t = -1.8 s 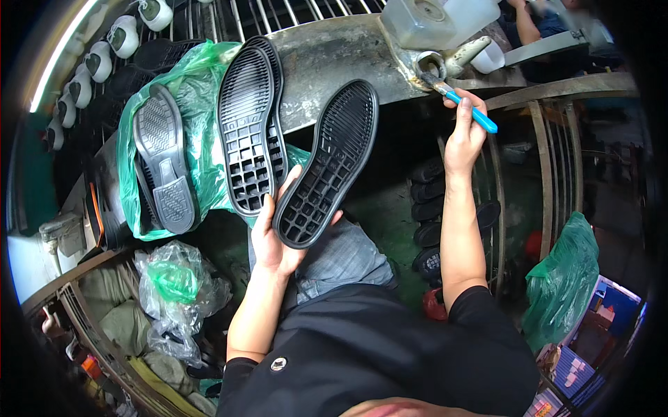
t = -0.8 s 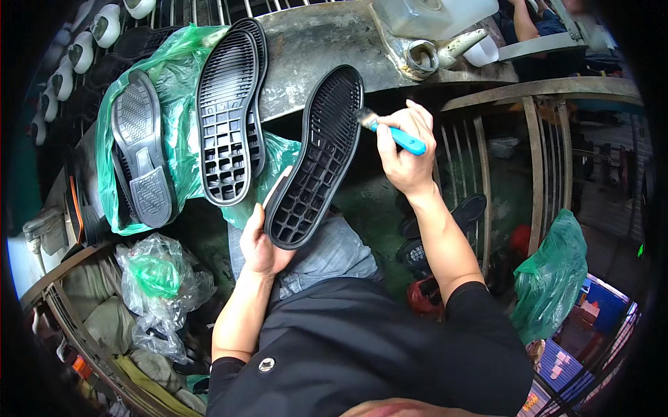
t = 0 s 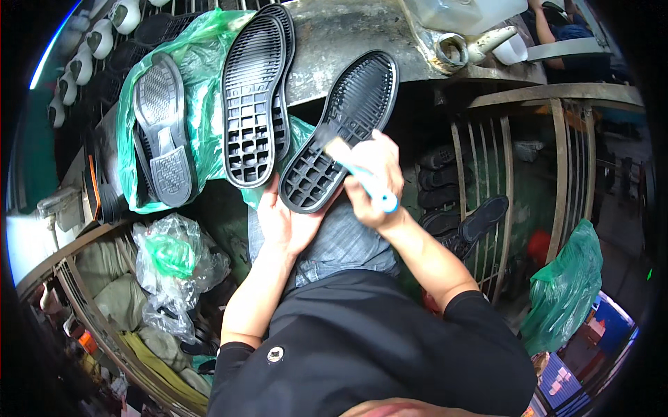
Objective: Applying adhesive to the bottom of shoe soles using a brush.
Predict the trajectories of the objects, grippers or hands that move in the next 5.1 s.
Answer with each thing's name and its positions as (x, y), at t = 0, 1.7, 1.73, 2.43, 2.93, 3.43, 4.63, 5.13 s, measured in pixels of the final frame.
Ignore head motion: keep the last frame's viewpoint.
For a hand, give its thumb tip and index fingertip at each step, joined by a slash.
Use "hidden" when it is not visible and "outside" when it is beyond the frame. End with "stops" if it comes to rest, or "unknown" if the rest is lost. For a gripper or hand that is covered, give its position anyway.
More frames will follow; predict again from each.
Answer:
blue-handled brush: (357, 172) (448, 78) (444, 75) (359, 216) (398, 132) (400, 92) (327, 56) (412, 84)
black rubber shoe sole: (339, 131) (343, 134) (341, 134) (339, 137) (341, 133) (321, 121) (197, 9) (197, 9)
black rubber shoe sole: (252, 101) (252, 101) (252, 101) (252, 101) (252, 101) (252, 101) (252, 101) (277, 109)
left hand: (270, 173)/(304, 155) (269, 173)/(306, 149) (268, 174)/(306, 149) (273, 172)/(313, 148) (268, 168)/(304, 143) (256, 160)/(290, 120) (250, 119)/(213, 88) (270, 170)/(238, 122)
right hand: (335, 182)/(345, 159) (443, 67)/(437, 68) (444, 65)/(435, 66) (345, 227)/(344, 218) (388, 133)/(384, 138) (396, 80)/(393, 79) (312, 54)/(316, 36) (404, 79)/(405, 75)

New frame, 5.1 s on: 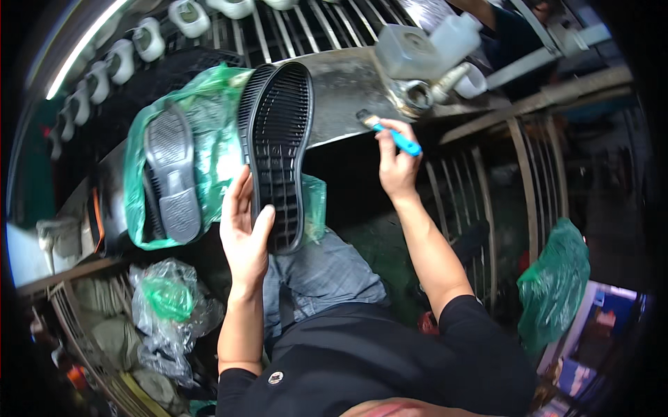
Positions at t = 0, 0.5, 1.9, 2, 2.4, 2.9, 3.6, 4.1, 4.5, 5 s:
blue-handled brush: (389, 133) (439, 133) (343, 204) (334, 229) (369, 166) (412, 111) (362, 155) (341, 240) (380, 151) (384, 145)
black rubber shoe sole: (280, 158) (338, 189) (330, 178) (331, 178) (328, 179) (336, 182) (327, 180) (326, 183) (328, 183) (323, 175)
left hand: (274, 210)/(246, 169) (299, 218)/(320, 198) (273, 215)/(303, 197) (271, 215)/(303, 200) (273, 213)/(302, 193) (280, 215)/(305, 192) (268, 209)/(310, 192) (271, 214)/(303, 200) (275, 210)/(297, 190) (254, 200)/(289, 177)
right hand: (382, 130)/(383, 126) (438, 127)/(433, 123) (326, 213)/(330, 193) (320, 242)/(324, 218) (361, 160)/(360, 169) (401, 106)/(404, 110) (357, 152)/(354, 147) (331, 247)/(331, 242) (372, 146)/(374, 152) (377, 138)/(378, 138)

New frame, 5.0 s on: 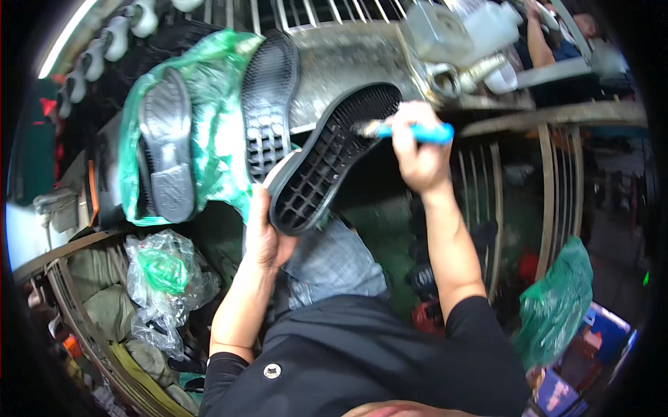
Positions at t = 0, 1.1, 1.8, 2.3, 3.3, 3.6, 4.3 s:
blue-handled brush: (402, 130) (365, 82) (358, 79) stops
black rubber shoe sole: (331, 156) (249, 31) (222, 20) stops
left hand: (250, 181)/(292, 155) (248, 19)/(241, 8) (101, 174)/(81, 177) stops
right hand: (396, 122)/(397, 121) (341, 76)/(346, 63) stops

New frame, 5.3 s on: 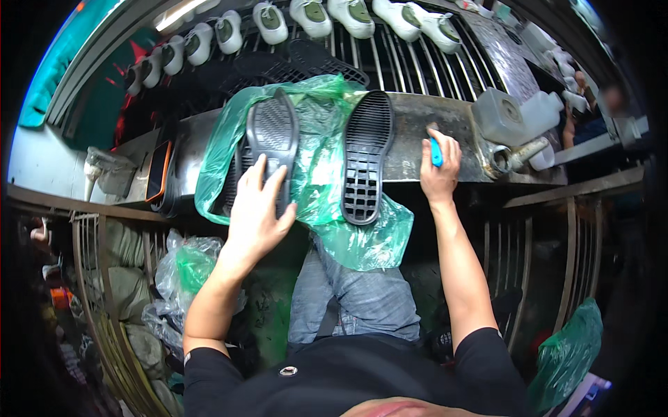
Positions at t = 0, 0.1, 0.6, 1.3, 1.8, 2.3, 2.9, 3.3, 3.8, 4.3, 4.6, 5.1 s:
blue-handled brush: (434, 148) (435, 147) (460, 182) (491, 199) (473, 209) (510, 193) (419, 268) (474, 189) (489, 181) (410, 263) (436, 252) (439, 148)
black rubber shoe sole: (271, 146) (271, 146) (320, 165) (419, 219) (430, 223) (420, 211) (415, 213) (419, 215) (419, 218) (417, 217) (414, 220) (391, 108)
left hand: (289, 207)/(278, 166) (281, 201)/(270, 158) (275, 232)/(286, 179) (368, 236)/(398, 229) (381, 245)/(404, 228) (352, 225)/(387, 221) (349, 227)/(385, 221) (359, 231)/(387, 218) (349, 231)/(386, 223) (356, 227)/(389, 223) (352, 225)/(386, 220) (366, 117)/(369, 100)
right hand: (425, 141)/(431, 131) (425, 142)/(432, 133) (453, 179)/(459, 172) (489, 194)/(484, 188) (467, 201)/(472, 196) (503, 185)/(501, 183) (405, 271)/(406, 260) (467, 183)/(466, 189) (488, 175)/(486, 174) (394, 264)/(404, 245) (425, 258)/(426, 251) (428, 147)/(435, 136)

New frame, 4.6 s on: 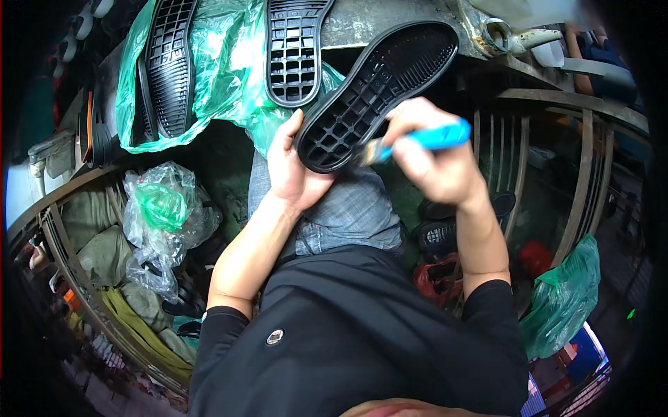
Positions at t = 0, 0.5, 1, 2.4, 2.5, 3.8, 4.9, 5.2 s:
blue-handled brush: (409, 143) (409, 6) hidden (382, 44) (378, 42) (523, 81) (523, 79) (392, 95)
black rubber shoe sole: (373, 96) outside outside outside stops
black rubber shoe sole: (295, 31) (295, 31) (295, 31) (335, 31) (333, 33) (364, 97) (365, 89) (356, 87)
left hand: (291, 112)/(338, 99) outside outside (312, 51)/(296, 33) (313, 52)/(296, 32) (325, 117)/(339, 86) (287, 103)/(334, 97) (280, 108)/(325, 96)
right hand: (391, 151)/(393, 141) (392, 4)/outside unknown

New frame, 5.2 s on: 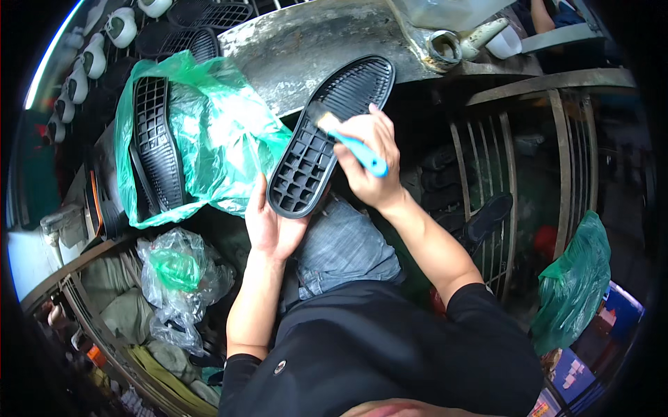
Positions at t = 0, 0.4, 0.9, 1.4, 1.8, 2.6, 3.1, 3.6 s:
blue-handled brush: (350, 144) (347, 210) (420, 79) (442, 81) (373, 103) (396, 108) (395, 93) (344, 57)
black rubber shoe sole: (324, 138) (328, 138) (331, 140) (334, 141) (326, 139) (328, 142) (315, 127) outside
left hand: (258, 174)/(296, 154) (261, 171)/(299, 150) (267, 176)/(299, 149) (262, 177)/(302, 151) (257, 174)/(305, 152) (261, 172)/(297, 146) (240, 168)/(283, 137) (253, 4)/outside
right hand: (333, 148)/(338, 128) (330, 218)/(330, 210) (407, 74)/(410, 81) (438, 72)/(436, 77) (359, 102)/(362, 99) (382, 103)/(385, 109) (378, 86)/(383, 88) (326, 56)/(334, 39)

